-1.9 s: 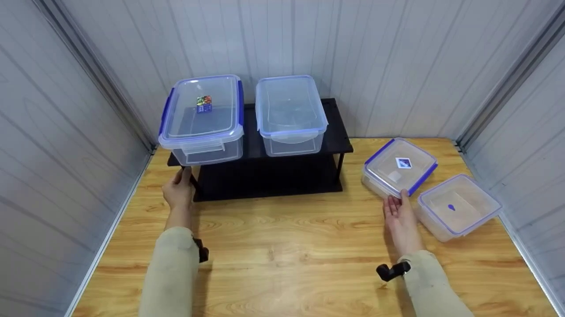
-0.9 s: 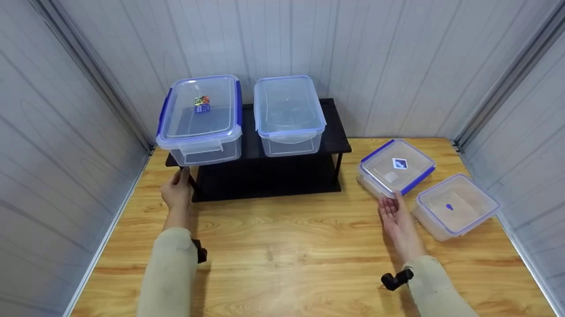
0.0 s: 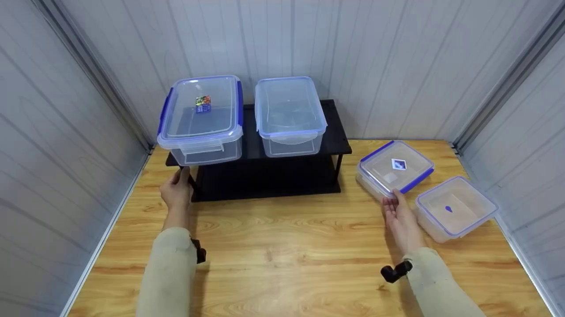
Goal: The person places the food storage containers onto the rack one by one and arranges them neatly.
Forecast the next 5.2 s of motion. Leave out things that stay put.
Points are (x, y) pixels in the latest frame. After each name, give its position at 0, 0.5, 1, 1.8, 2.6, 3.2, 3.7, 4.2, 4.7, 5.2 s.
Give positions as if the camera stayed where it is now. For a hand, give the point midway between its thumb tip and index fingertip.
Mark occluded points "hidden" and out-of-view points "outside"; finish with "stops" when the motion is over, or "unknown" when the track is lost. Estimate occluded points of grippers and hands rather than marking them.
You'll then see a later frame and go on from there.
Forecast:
clear container with dark blue clips and diamond label: (395, 171) (395, 171) (394, 171) (394, 172) (390, 176) (382, 190) (373, 207) (344, 212) (308, 207) (278, 200)
right hand: (391, 190) (396, 190) (394, 188) (394, 191) (395, 196) (395, 214) (392, 234) (364, 235) (329, 229) (300, 222)

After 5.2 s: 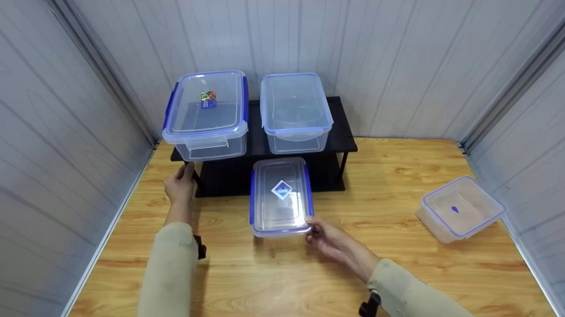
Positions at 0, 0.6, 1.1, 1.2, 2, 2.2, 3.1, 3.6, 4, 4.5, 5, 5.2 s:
clear container with dark blue clips and diamond label: (282, 197) (253, 192) (248, 189) (247, 187) (240, 184) (238, 183) (241, 179) (239, 177) (236, 176) stops
right hand: (304, 219) (274, 211) (268, 206) (267, 205) (260, 197) (257, 195) (259, 186) (258, 184) (256, 182) (254, 179) (255, 182) (261, 182)

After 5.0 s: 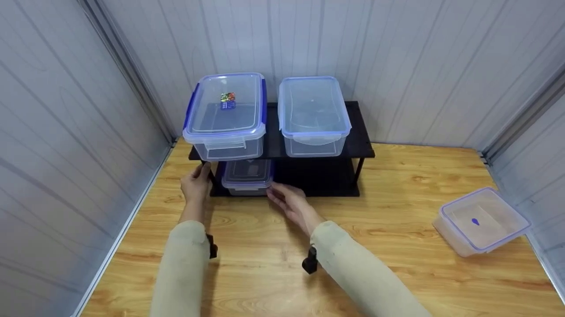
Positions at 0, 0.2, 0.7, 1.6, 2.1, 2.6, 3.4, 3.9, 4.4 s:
right hand: (269, 184) (276, 185) (302, 183) (386, 189) (422, 207) (442, 223) (476, 246) (483, 245) (483, 239)

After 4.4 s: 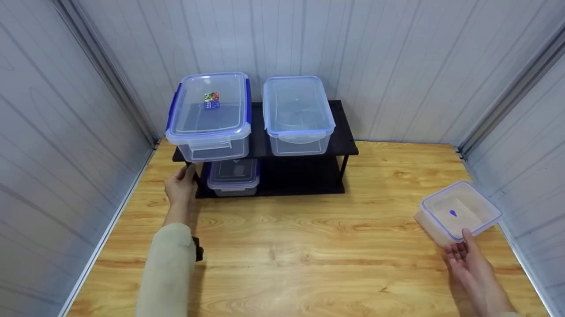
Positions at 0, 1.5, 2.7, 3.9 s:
clear container with light blue rim and small blue valve: (459, 213) (447, 209) (389, 205) (326, 201)
right hand: (460, 229) (448, 225) (401, 230) (344, 222)

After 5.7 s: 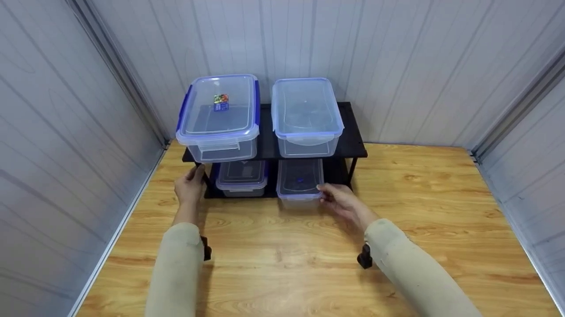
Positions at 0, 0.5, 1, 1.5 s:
right hand: (317, 187) (319, 180) (320, 176) unknown

